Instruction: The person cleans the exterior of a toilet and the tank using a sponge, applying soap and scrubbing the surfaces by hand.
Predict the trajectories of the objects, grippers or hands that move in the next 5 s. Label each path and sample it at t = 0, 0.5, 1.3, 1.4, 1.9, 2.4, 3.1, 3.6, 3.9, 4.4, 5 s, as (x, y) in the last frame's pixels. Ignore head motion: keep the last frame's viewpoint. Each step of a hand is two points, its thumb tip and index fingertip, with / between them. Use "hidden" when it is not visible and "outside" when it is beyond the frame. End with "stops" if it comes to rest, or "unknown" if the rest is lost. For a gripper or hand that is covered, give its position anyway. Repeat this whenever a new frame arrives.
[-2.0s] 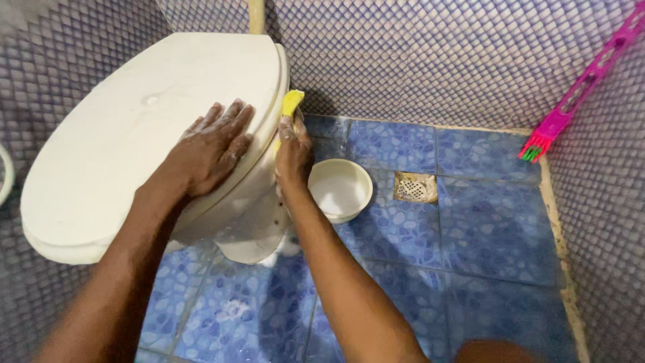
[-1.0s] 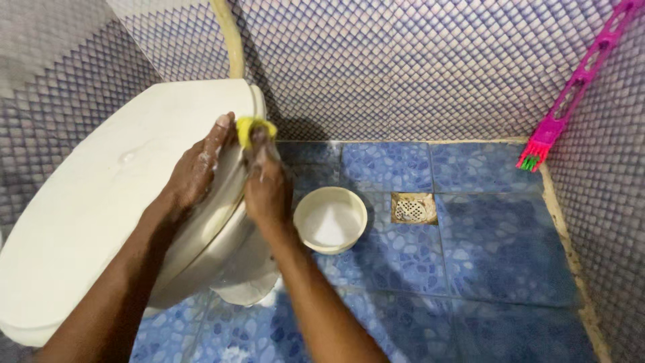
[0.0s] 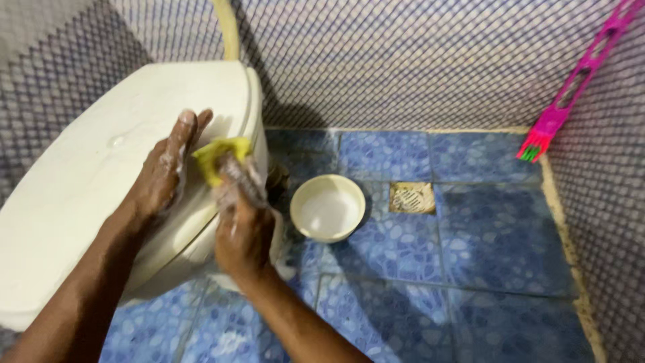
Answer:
yellow sponge: (221, 158) (177, 193) (158, 174) (102, 232) (53, 277) (66, 281) outside (60, 289) outside outside (30, 276)
left hand: (177, 125)/(201, 116) (123, 129)/(170, 113) (57, 173)/(115, 167) (52, 168)/(115, 163) outside/(94, 167) (54, 203)/(93, 192) outside (20, 298)/outside outside outside (28, 273)/(24, 262)
right hand: (226, 189)/(226, 166) (228, 192)/(212, 162) (175, 167)/(165, 156) (142, 220)/(126, 208) (119, 292)/(74, 290) (104, 311)/(57, 305) (31, 322)/(31, 312) (21, 298)/outside (11, 309)/outside outside (19, 269)/outside

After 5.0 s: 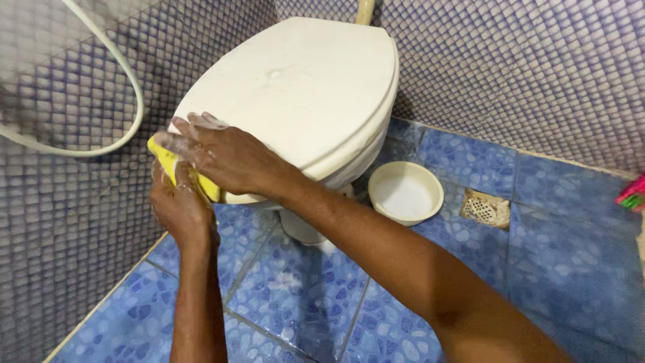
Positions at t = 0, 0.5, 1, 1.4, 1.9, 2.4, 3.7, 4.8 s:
yellow sponge: (179, 167) (178, 187) (173, 171) (168, 160) (163, 145) (186, 133) (184, 121) (206, 99)
left hand: (181, 165)/(176, 156) (190, 178)/(176, 168) (193, 177)/(162, 169) (172, 137)/(173, 140) (171, 154)/(170, 156) (172, 133)/(166, 135) (175, 116)/(176, 126) (171, 88)/(184, 103)
right hand: (185, 158)/(165, 126) (162, 166)/(132, 135) (167, 144)/(132, 109) (159, 140)/(135, 115) (142, 159)/(125, 123) (202, 89)/(197, 84) (197, 101)/(198, 94) (233, 99)/(204, 92)

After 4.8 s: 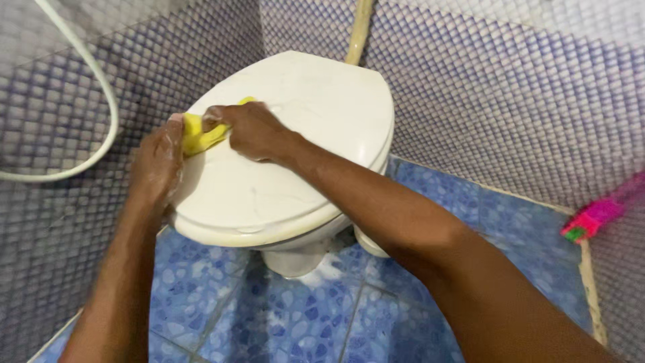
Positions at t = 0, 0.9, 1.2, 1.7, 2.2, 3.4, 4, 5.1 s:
yellow sponge: (205, 133) (183, 160) (155, 165) (201, 140) (168, 153) (181, 149) (212, 153) (252, 172)
left hand: (169, 121)/(178, 135) (82, 117)/(131, 118) (75, 121)/(126, 123) (84, 120)/(121, 117) (81, 118)/(109, 115) (103, 109)/(132, 115) (118, 107)/(158, 118) (158, 106)/(181, 129)
right hand: (233, 135)/(203, 125) (205, 167)/(198, 152) (202, 161)/(179, 157) (210, 148)/(197, 147) (203, 158)/(190, 154) (210, 152)/(206, 154) (225, 152)/(228, 149) (275, 162)/(259, 164)

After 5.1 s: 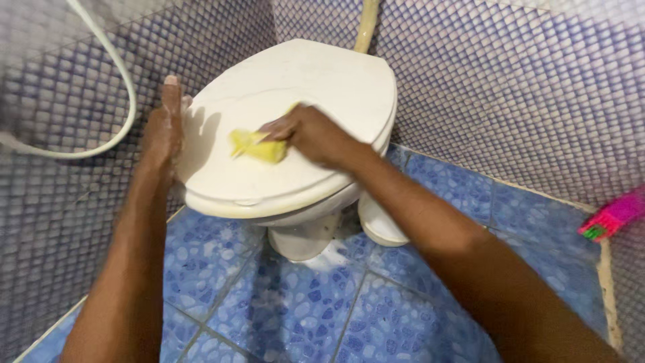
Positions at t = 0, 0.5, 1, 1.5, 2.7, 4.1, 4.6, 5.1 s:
yellow sponge: (260, 145) (300, 137) (222, 179) (210, 193) (206, 131) (268, 63) (266, 56) (246, 91)
left hand: (169, 77)/(192, 102) (239, 115)/(244, 115) (204, 92)/(224, 111) (182, 129)/(185, 125) (171, 93)/(201, 120) (227, 51)/(226, 71) (227, 43)/(227, 67) (224, 44)/(230, 85)
right hand: (283, 136)/(267, 137) (318, 150)/(287, 144) (266, 186)/(237, 176) (234, 202)/(209, 202) (239, 129)/(216, 129) (279, 74)/(264, 74) (268, 65)/(265, 66) (259, 89)/(244, 93)

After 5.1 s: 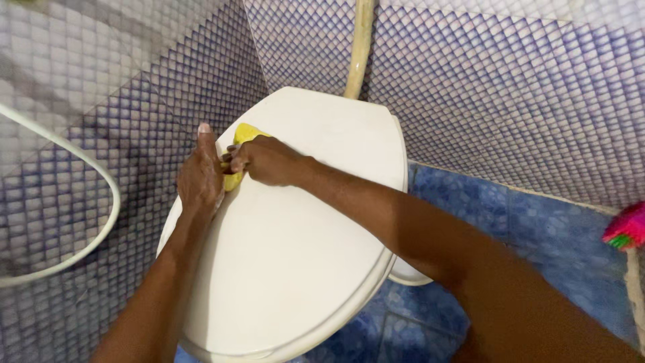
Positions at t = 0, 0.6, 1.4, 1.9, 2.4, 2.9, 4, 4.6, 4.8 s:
yellow sponge: (237, 158) (260, 112) (285, 101) (229, 138) (228, 147) (257, 115) (254, 155) (319, 149) (318, 123)
left hand: (204, 128)/(219, 158) (222, 147)/(219, 147) (221, 129)/(222, 150) (211, 129)/(222, 155) (201, 132)/(211, 148) (214, 130)/(217, 158) (254, 160)/(250, 143) (317, 143)/(286, 125) (309, 141)/(284, 125)
right hand: (251, 154)/(235, 160) (258, 122)/(250, 124) (281, 107)/(281, 109) (239, 140)/(241, 140) (241, 138)/(233, 141) (255, 121)/(256, 122) (271, 152)/(267, 148) (326, 154)/(315, 151) (324, 130)/(325, 134)

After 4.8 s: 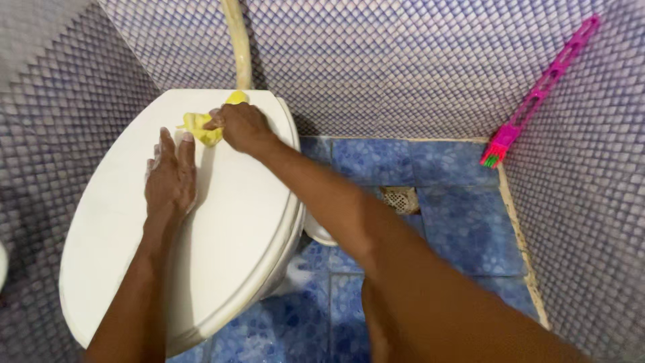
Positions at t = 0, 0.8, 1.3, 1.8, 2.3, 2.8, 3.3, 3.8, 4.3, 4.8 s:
yellow sponge: (206, 126) (217, 127) (204, 179) (232, 130) (215, 149) (205, 183) (222, 139) (230, 110) (215, 166) (207, 103)
left hand: (190, 144)/(166, 136) (186, 154)/(175, 140) (182, 145)/(180, 144) (193, 147)/(186, 141) (187, 140)/(182, 141) (179, 141)/(179, 140) (187, 145)/(180, 141) (192, 151)/(185, 136) (191, 152)/(187, 134) (191, 153)/(177, 132)
right hand: (213, 131)/(216, 135) (231, 131)/(216, 133) (237, 172)/(211, 172) (245, 140)/(223, 142) (243, 154)/(216, 156) (239, 173)/(209, 172) (244, 145)/(219, 143) (243, 124)/(226, 122) (250, 164)/(224, 156) (223, 109)/(210, 109)

